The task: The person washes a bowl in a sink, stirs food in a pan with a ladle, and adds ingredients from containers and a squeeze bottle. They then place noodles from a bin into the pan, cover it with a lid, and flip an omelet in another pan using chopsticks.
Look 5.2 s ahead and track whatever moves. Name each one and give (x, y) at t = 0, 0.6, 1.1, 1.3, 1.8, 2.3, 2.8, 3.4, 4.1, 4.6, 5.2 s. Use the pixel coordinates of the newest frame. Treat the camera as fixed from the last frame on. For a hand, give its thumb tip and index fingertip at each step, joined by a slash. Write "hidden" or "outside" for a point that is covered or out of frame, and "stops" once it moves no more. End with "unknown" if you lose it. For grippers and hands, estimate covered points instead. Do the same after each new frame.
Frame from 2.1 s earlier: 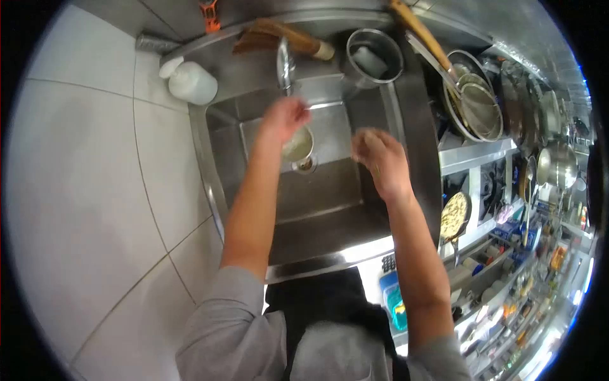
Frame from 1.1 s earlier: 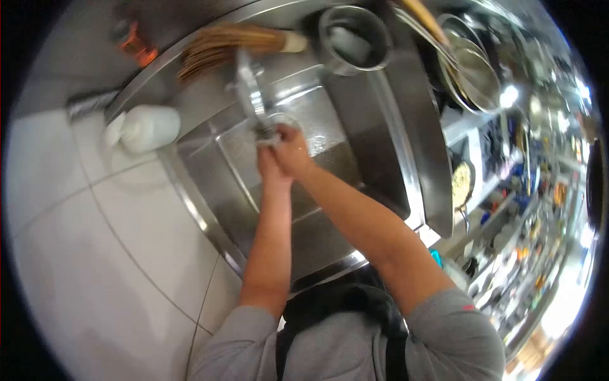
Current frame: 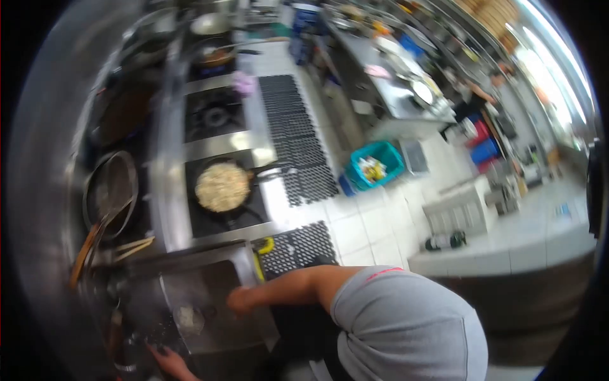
left hand: (167, 347)/(149, 341) (425, 224)/(427, 212) (366, 220)/(360, 219) (374, 213)/(369, 214) (450, 136)/(445, 133) (449, 162)/(442, 160) (449, 164)/(444, 166) (465, 126)/(461, 126) (468, 115)/(465, 114) (472, 119)/(468, 119) (473, 122)/(470, 121)
right hand: (236, 319)/(230, 310) (400, 196)/(393, 204) (435, 268)/(433, 272) (427, 278)/(425, 284) (432, 248)/(430, 251) (460, 230)/(458, 232) (479, 164)/(478, 163) (476, 160)/(475, 161) (470, 161)/(470, 161) (470, 166)/(470, 168) unknown

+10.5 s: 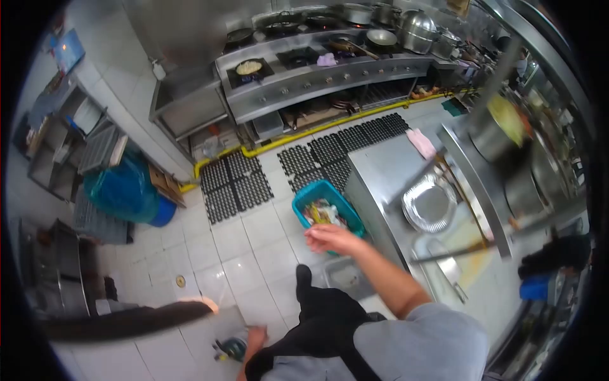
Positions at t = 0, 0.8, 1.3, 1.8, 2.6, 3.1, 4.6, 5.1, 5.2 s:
black frying pan with meat: (340, 45) (340, 45) (340, 45) (340, 45) (345, 47) (352, 33) (350, 36) stops
steel ladle with wooden handle: (361, 49) (361, 49) (359, 43) (363, 40) (364, 41) (372, 35) (369, 42) stops
left hand: (268, 329)/(265, 328) (224, 156)/(223, 159) (332, 75)/(332, 82) (345, 71)/(347, 74) (342, 71)/(345, 71) (349, 47)/(356, 50) (361, 45)/(364, 48) stops
right hand: (312, 236)/(309, 237) (314, 112)/(318, 112) (369, 48)/(374, 43) (376, 37)/(375, 36) (379, 34)/(379, 39) (395, 33)/(391, 32) (390, 35)/(386, 35) stops

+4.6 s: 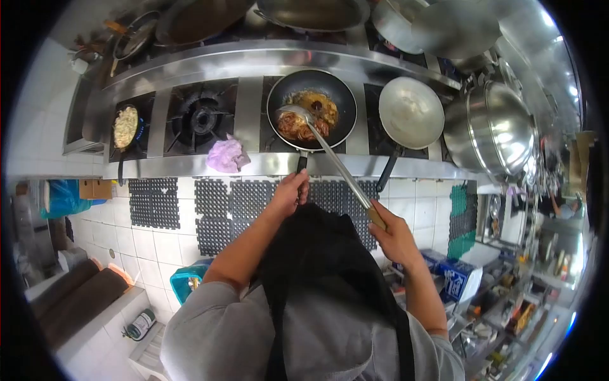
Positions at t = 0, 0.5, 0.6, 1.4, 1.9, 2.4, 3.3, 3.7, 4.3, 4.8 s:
black frying pan with meat: (311, 111) (312, 110) (312, 111) (314, 111) (314, 111) (314, 111) (390, 86) (420, 70) (425, 63) (425, 64)
steel ladle with wooden handle: (336, 162) (367, 147) (362, 152) (378, 153) (412, 171) (384, 144) (504, 73) (489, 58) (512, 69) (527, 107)
left hand: (304, 170)/(307, 180) (303, 169)/(305, 180) (303, 169)/(305, 180) (310, 171)/(312, 182) (286, 182)/(293, 185) (286, 182)/(294, 188) (415, 156)/(409, 162) (451, 132)/(446, 135) (459, 126)/(453, 129) (457, 126)/(452, 126)
right hand: (373, 225)/(375, 201) (374, 212)/(380, 191) (370, 218)/(372, 196) (376, 205)/(379, 184) (393, 224)/(395, 200) (389, 226)/(394, 204) (491, 99)/(488, 102) (485, 74)/(485, 76) (513, 74)/(509, 77) (519, 122)/(512, 122)

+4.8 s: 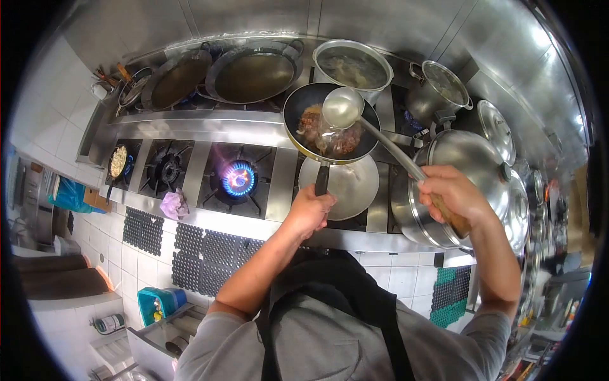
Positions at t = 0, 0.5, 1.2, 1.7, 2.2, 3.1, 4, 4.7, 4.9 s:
black frying pan with meat: (331, 126) (332, 124) (331, 125) (330, 126) (332, 125) (322, 128) (213, 181) (230, 192) (234, 218)
steel ladle with wooden handle: (398, 154) (402, 97) (398, 99) (397, 150) (397, 101) (397, 120) (254, 205) (285, 272) (343, 341)
left hand: (335, 197)/(329, 198) (335, 199)/(329, 200) (335, 199)/(330, 201) (334, 199)/(328, 199) (335, 201)/(329, 201) (326, 206)/(319, 206) (223, 241)/(222, 241) (216, 233)/(214, 235) (245, 270)/(241, 258)
right hand: (424, 182)/(415, 184) (419, 127)/(421, 131) (420, 104)/(411, 112) (427, 177)/(418, 178) (414, 133)/(413, 131) (427, 144)/(410, 143) (273, 263)/(275, 247) (279, 323)/(277, 315) (314, 378)/(322, 364)

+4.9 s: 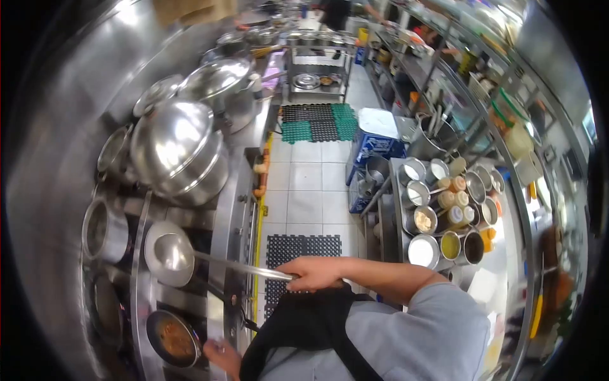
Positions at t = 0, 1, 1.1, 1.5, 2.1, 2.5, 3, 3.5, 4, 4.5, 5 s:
steel ladle with wooden handle: (234, 266) (363, 134) (367, 126) (386, 117) (393, 129) (397, 135) (401, 137) (404, 129) (418, 128) (450, 147) (436, 238)
small metal spoon: (429, 193) (425, 189) (428, 191) (425, 205) (442, 213) (435, 223) (438, 234) (439, 224) (446, 192) (451, 157) (451, 157)
left hand: (224, 338)/(214, 340) (363, 121)/(357, 127) (366, 110)/(361, 117) (385, 98)/(381, 106) (389, 96)/(385, 107) (392, 98)/(389, 109) (396, 100)/(394, 112) (391, 94)/(392, 108) (391, 89)/(399, 104) (431, 121)/(441, 140) (418, 205)/(429, 213)
right hand: (293, 289)/(280, 280) (431, 183)/(431, 189) (432, 187)/(431, 191) (436, 208)/(431, 207) (447, 211)/(444, 213) (440, 220)/(438, 222) (450, 239)/(446, 236) (441, 223)/(443, 220) (430, 182)/(429, 187) (443, 155)/(436, 155) (434, 234)/(434, 233)

